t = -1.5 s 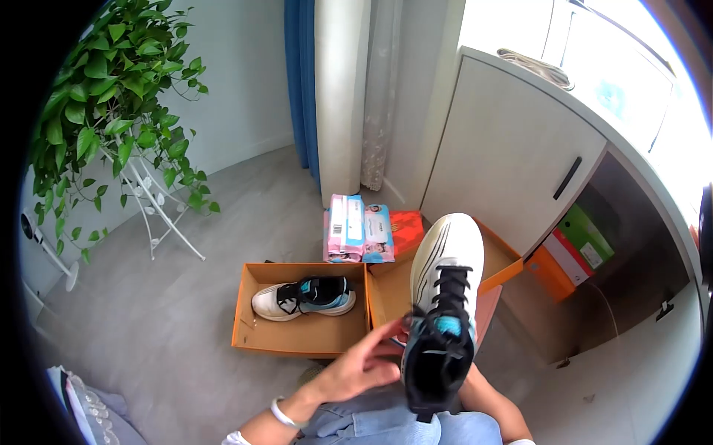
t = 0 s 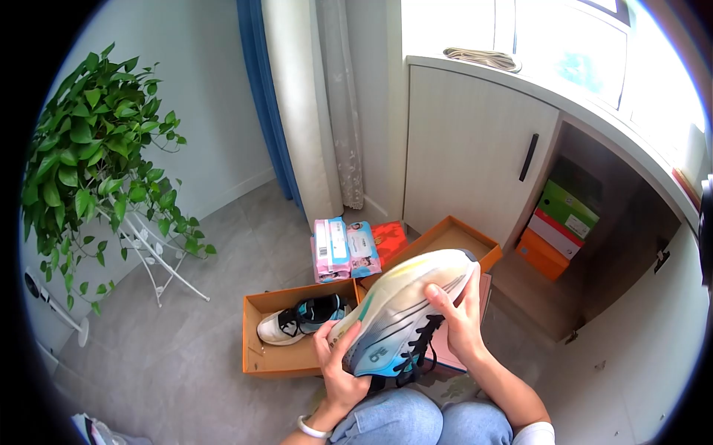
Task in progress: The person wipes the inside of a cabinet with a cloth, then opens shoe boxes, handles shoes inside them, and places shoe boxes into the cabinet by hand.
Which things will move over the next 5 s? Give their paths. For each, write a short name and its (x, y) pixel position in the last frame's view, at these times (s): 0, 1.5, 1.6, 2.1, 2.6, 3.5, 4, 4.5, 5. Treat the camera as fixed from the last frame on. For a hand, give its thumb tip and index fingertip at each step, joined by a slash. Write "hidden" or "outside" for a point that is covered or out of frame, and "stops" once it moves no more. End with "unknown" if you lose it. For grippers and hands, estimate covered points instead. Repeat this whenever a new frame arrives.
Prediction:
white and blue running shoe: (403, 311) (388, 309) (367, 300) (339, 297) (372, 303) (331, 239) (332, 281) (339, 278) (342, 277)
white and blue running shoe: (301, 319) (301, 319) (301, 319) (301, 319) (301, 319) (304, 319) (298, 328) (316, 327) (308, 317)
left hand: (376, 358)/(357, 323) (353, 351)/(362, 336) (340, 348)/(359, 338) (334, 341)/(353, 331) (334, 333)/(330, 308) (281, 323)/(278, 301) (291, 346)/(292, 312) (282, 326)/(291, 306) (279, 323)/(288, 303)
right hand: (431, 286)/(450, 256) (444, 274)/(437, 252) (426, 291)/(414, 268) (375, 336)/(372, 299) (416, 317)/(405, 322) (395, 253)/(379, 260) (406, 284)/(393, 277) (408, 280)/(397, 280) (411, 278)/(399, 282)

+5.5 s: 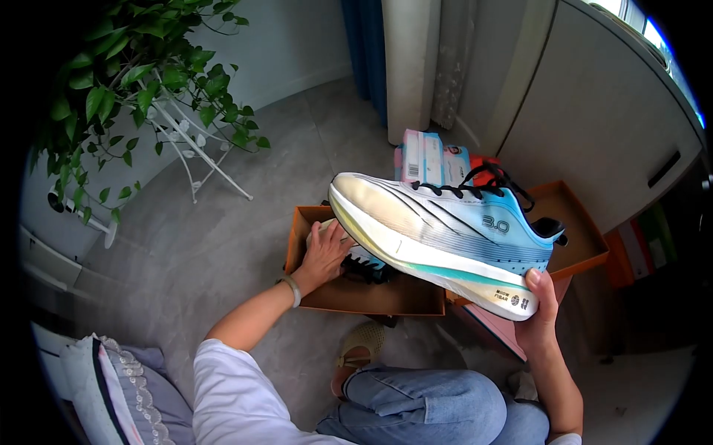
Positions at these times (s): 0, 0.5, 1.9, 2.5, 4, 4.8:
white and blue running shoe: (446, 239) (445, 237) (356, 289) (365, 293) hidden hidden
white and blue running shoe: (364, 260) (367, 254) (376, 240) (376, 240) hidden hidden
orange cardboard shoe box: (373, 283) (373, 283) (373, 283) (394, 265) (370, 260) (357, 281)
left hand: (342, 263)/(355, 235) (341, 255)/(352, 228) (361, 277)/(359, 253) (386, 288)/(385, 260) (290, 225)/(291, 233) (281, 252)/(289, 257)
right hand: (535, 270)/(511, 253) (535, 270)/(511, 258) (501, 269)/(493, 260) (535, 287)/(526, 284) (454, 279)/(456, 268) (423, 305)/(425, 304)

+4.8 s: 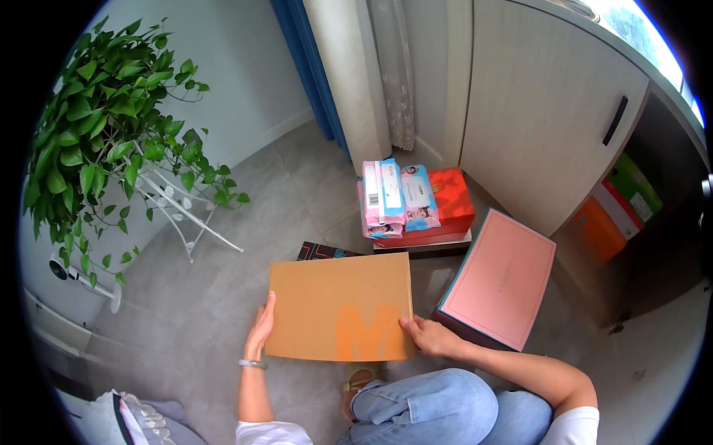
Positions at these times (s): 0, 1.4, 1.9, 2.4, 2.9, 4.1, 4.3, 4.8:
orange cardboard shoe box: (341, 308) (609, 264) (662, 240) (652, 164) stops
black patterned shoe box: (328, 253) (328, 253) (328, 253) (328, 253) (328, 253) (350, 301) stops
left hand: (271, 293)/(280, 297) (520, 276)/(514, 220) (436, 299)/(444, 287) (425, 309)/(432, 299) (337, 301)/(329, 289) (301, 326)/(296, 331) (297, 325)/(294, 332) (300, 332)/(298, 329)
right hand: (403, 318)/(409, 317) (612, 374)/(608, 348) (653, 318)/(645, 285) (630, 209)/(643, 215) (537, 232)/(537, 213) (408, 317)/(407, 327) (401, 319)/(402, 331) (399, 323)/(412, 326)

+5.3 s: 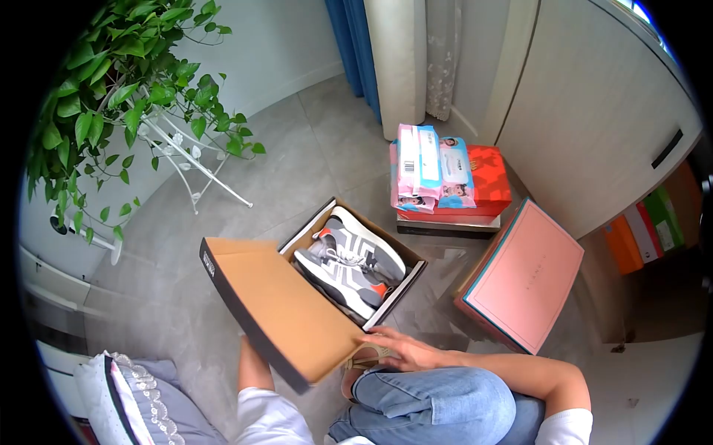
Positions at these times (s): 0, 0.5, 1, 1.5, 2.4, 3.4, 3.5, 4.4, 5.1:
black patterned shoe box: (323, 284) (299, 282) stops
gray sneaker with orange heel: (365, 243) (365, 243) (365, 243) (343, 261) (267, 288) (455, 343) (448, 327) (469, 257) (490, 264)
left hand: (259, 284)/(254, 270) (283, 343)/(274, 301) (257, 357)/(261, 350) (371, 293)/(335, 274) (245, 296)/(235, 277) (361, 290)/(337, 227) (378, 265)/(354, 210) (442, 314)/(424, 264) (446, 327)/(446, 288)
right hand: (384, 361)/(364, 336) (392, 360)/(376, 340) (403, 342)/(390, 337) outside outside (522, 327)/(453, 278) (519, 353)/(471, 254) (486, 322)/(517, 237) (500, 287)/(493, 266)

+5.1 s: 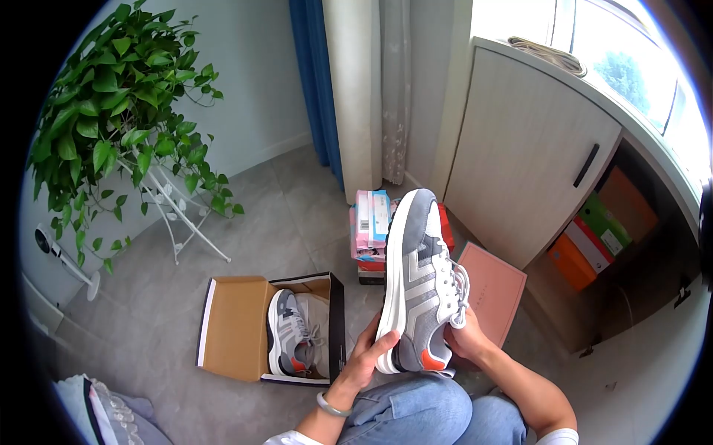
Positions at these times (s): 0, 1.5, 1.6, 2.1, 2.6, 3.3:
gray sneaker with orange heel: (421, 284) (437, 300) (440, 301) (435, 300) (415, 284) (424, 278)
left hand: (393, 333)/(394, 311) (386, 320)/(413, 323) (387, 320)/(414, 323) (383, 319)/(410, 321) (387, 329)/(397, 316) (414, 338)/(391, 298)
right hand: (437, 304)/(429, 289) (472, 281)/(465, 275) (475, 279)/(467, 276) (465, 290)/(468, 275) (460, 299)/(467, 280) (429, 316)/(426, 295)

